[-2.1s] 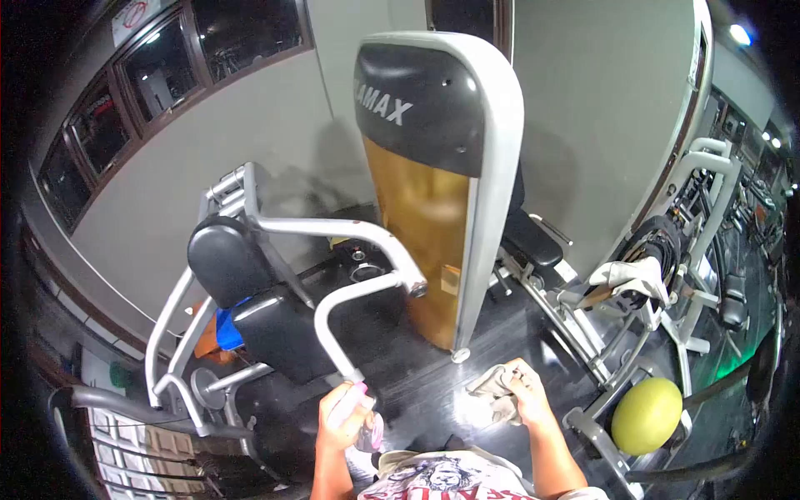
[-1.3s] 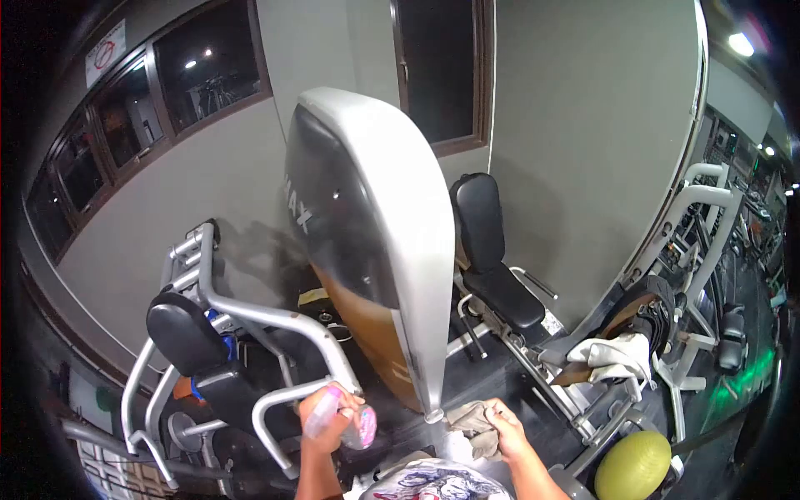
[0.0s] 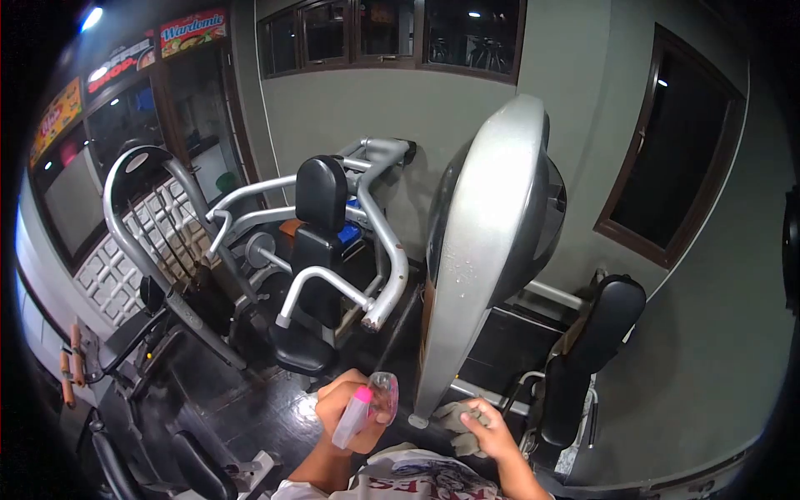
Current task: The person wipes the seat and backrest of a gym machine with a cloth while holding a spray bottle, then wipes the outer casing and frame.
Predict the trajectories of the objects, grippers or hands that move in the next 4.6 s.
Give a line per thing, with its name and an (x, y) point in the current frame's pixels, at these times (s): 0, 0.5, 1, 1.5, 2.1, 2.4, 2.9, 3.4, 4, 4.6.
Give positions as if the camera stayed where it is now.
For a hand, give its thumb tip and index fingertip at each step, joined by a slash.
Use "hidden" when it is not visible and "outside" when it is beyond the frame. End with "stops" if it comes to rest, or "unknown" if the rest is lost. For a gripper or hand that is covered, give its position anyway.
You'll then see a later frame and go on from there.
clear spray bottle with pink nozzle: (368, 406) (347, 396) (327, 383) (315, 388) (322, 397) (330, 390) (355, 374) (348, 375) (335, 382) (327, 380)
grey-green cleaning cloth: (461, 425) (424, 282) (411, 277) (458, 274) (482, 130) (475, 147) (496, 142) (452, 243) (480, 129) (470, 124)
left hand: (390, 410)/(378, 401) (365, 399)/(359, 394) (342, 383)/(339, 378) (329, 386)/(326, 381) (336, 394)/(335, 391) (346, 387)/(345, 383) (373, 372)/(373, 367) (363, 371)/(362, 369) (349, 377)/(348, 374) (339, 379)/(339, 374)
right hand: (462, 415)/(460, 409) (452, 324)/(444, 311) (430, 314)/(422, 299) (438, 317)/(431, 299) (489, 96)/(503, 60) (495, 209)/(488, 135) (525, 134)/(533, 100) (444, 306)/(444, 300) (494, 169)/(492, 159) (479, 144)/(481, 133)

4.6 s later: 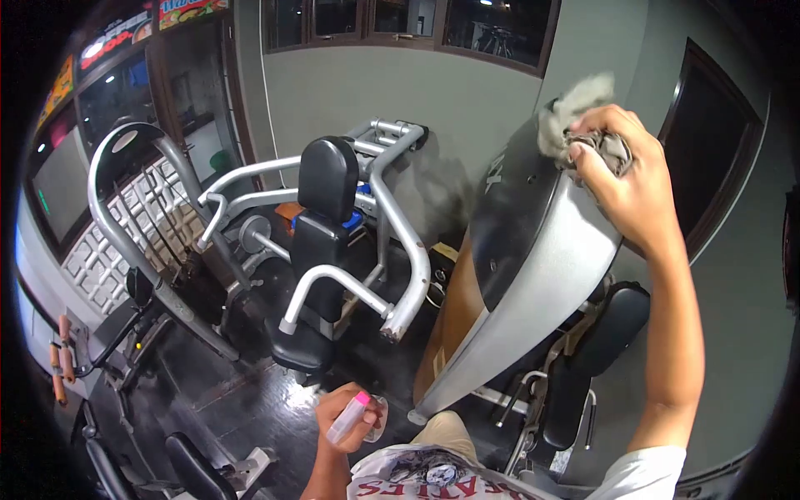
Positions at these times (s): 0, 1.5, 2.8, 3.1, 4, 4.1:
clear spray bottle with pink nozzle: (359, 416) (344, 418) (344, 420) (345, 428) (332, 438) (327, 437)
grey-green cleaning cloth: (581, 127) (589, 117) (501, 303) (544, 117) (492, 231) (486, 274)
left hand: (374, 414)/(373, 408) (345, 413)/(347, 409) (353, 417)/(351, 411) (356, 424)/(355, 417) (343, 434)/(343, 427) (338, 433)/(338, 427)
right hand: (588, 155)/(594, 142) (596, 120)/(599, 111) (495, 337)/(495, 330) (551, 158)/(570, 151) (491, 256)/(517, 225) (484, 304)/(497, 247)

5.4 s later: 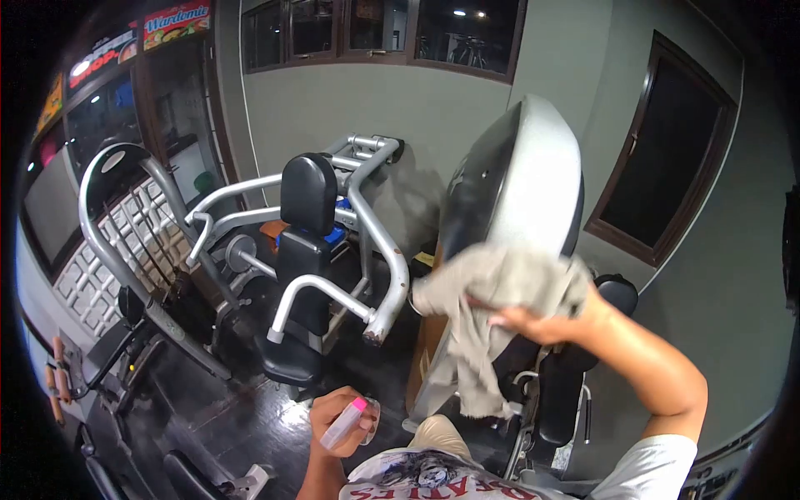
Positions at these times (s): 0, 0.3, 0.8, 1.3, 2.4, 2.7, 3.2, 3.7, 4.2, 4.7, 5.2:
clear spray bottle with pink nozzle: (354, 420) (373, 426) (392, 430) (452, 439) (412, 448) (366, 459) (328, 480) outside outside (279, 489) (276, 493)
grey-green cleaning cloth: (494, 306) (478, 210) (465, 370) (542, 157) (464, 379) (470, 374) (445, 335) (428, 378) (413, 389) (428, 344) (431, 397)
left hand: (371, 418)/(369, 412) (392, 422)/(387, 415) (411, 429)/(406, 423) (476, 428)/(474, 422) (420, 434)/(424, 434) (371, 443)/(373, 443) (335, 471)/(337, 468) (291, 495)/(290, 492) (261, 494)/(263, 493) (283, 477)/(285, 478) (277, 481)/(281, 482)
right hand: (502, 325)/(481, 309) (526, 188)/(512, 158) (478, 371)/(472, 367) (607, 117)/(604, 92) (451, 380)/(427, 369) (459, 381)/(447, 367) (455, 336)/(443, 313) (425, 369)/(424, 368) (417, 387)/(414, 379) (418, 358)/(414, 333) (429, 395)/(423, 388)

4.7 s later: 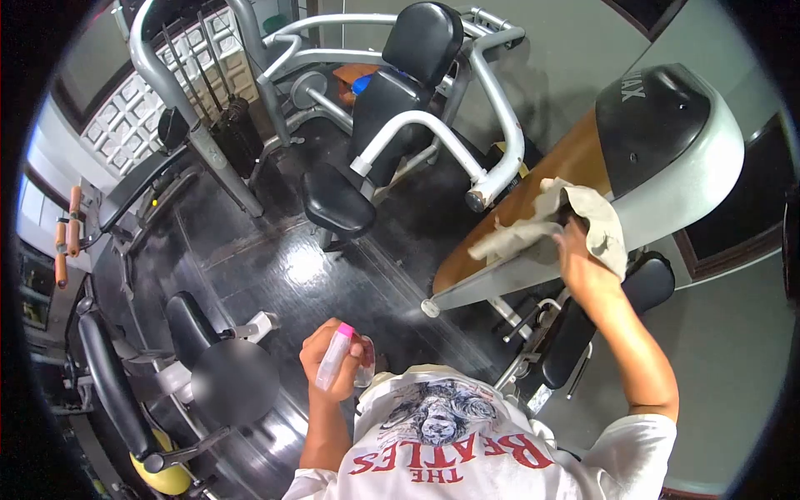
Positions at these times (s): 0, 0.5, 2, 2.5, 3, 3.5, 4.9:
clear spray bottle with pink nozzle: (346, 357) (342, 364) (389, 365) (406, 375) (412, 364) (407, 359) (396, 373)
grey-green cleaning cloth: (569, 225) (507, 284) (646, 183) (585, 270) (674, 176) (634, 246) (495, 259)
left hand: (357, 342)/(358, 343) (352, 348)/(351, 348) (401, 352)/(399, 352) (420, 367)/(421, 365) (423, 357)/(424, 356) (417, 352)/(420, 350) (413, 363)/(415, 366)
right hand: (553, 235)/(559, 208) (507, 280)/(502, 271) (658, 206)/(679, 177) (582, 257)/(582, 251) (675, 188)/(701, 186) (626, 229)/(625, 221) (495, 294)/(498, 283)

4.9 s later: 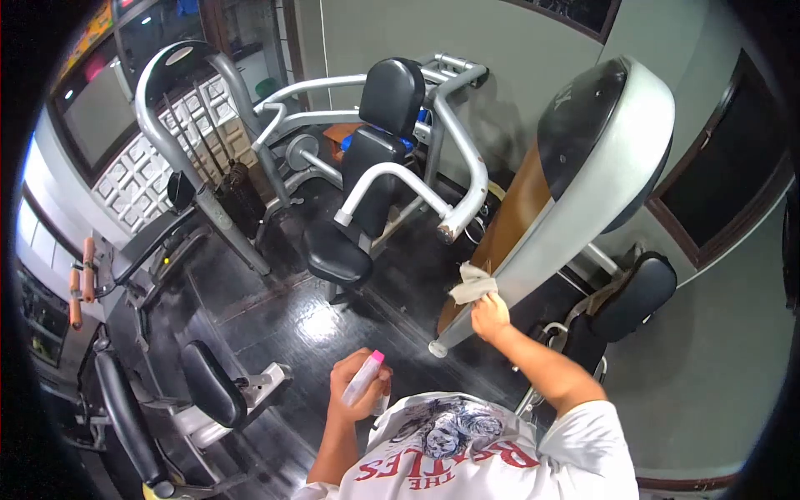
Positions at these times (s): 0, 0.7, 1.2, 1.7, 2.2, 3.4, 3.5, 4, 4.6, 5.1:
clear spray bottle with pink nozzle: (369, 381) (346, 374) (325, 382) (316, 395) (364, 379) (450, 384) (466, 383) (509, 371) (516, 381) (465, 363)
grey-green cleaning cloth: (474, 285) (471, 287) (520, 222) (492, 259) (604, 198) (571, 264) (530, 294) (503, 364) (493, 328) (520, 308)
left hand: (384, 372)/(386, 374) (357, 364)/(359, 366) (336, 374)/(336, 376) (327, 390)/(330, 389) (379, 377)/(382, 377) (463, 373)/(462, 377) (481, 370)/(478, 376) (520, 361)/(513, 368) (526, 374)/(519, 381) (478, 358)/(476, 362)
right hand: (478, 317)/(480, 307) (476, 301)/(477, 289) (494, 272)/(499, 264) (490, 288)/(494, 280) (564, 227)/(562, 208) (537, 269)/(539, 263) (513, 299)/(513, 292) (515, 349)/(507, 351) (495, 325)/(491, 322) (524, 303)/(533, 296)

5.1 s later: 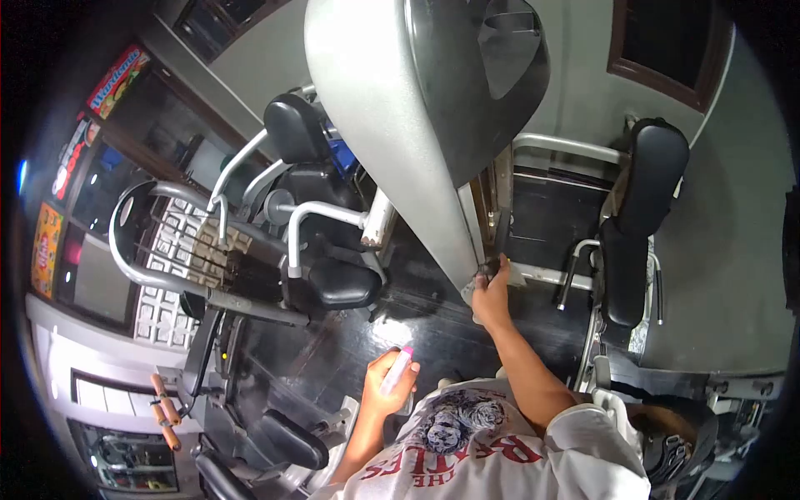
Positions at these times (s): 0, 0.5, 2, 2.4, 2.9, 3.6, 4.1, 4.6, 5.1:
clear spray bottle with pink nozzle: (400, 376) (387, 365) (340, 369) (348, 376) (352, 374) (345, 382) (338, 390) (322, 392) (329, 385)
grey-green cleaning cloth: (481, 278) (505, 191) (493, 247) (495, 231) (482, 209) (471, 251) (476, 300) (439, 276) (502, 218)
left hand: (414, 366)/(413, 371) (406, 357)/(398, 363) (349, 364)/(351, 364) (357, 367)/(358, 367) (361, 368)/(363, 368) (355, 377)/(356, 376) (350, 379)/(346, 381) (332, 379)/(331, 384) (337, 371)/(338, 377)
right hand: (482, 271)/(494, 256) (469, 232)/(484, 208) (483, 249)/(488, 242) (472, 250)/(478, 246) (461, 223)/(472, 208) (452, 258)/(464, 250) (477, 291)/(483, 282) (459, 273)/(462, 260) (443, 247)/(461, 236)

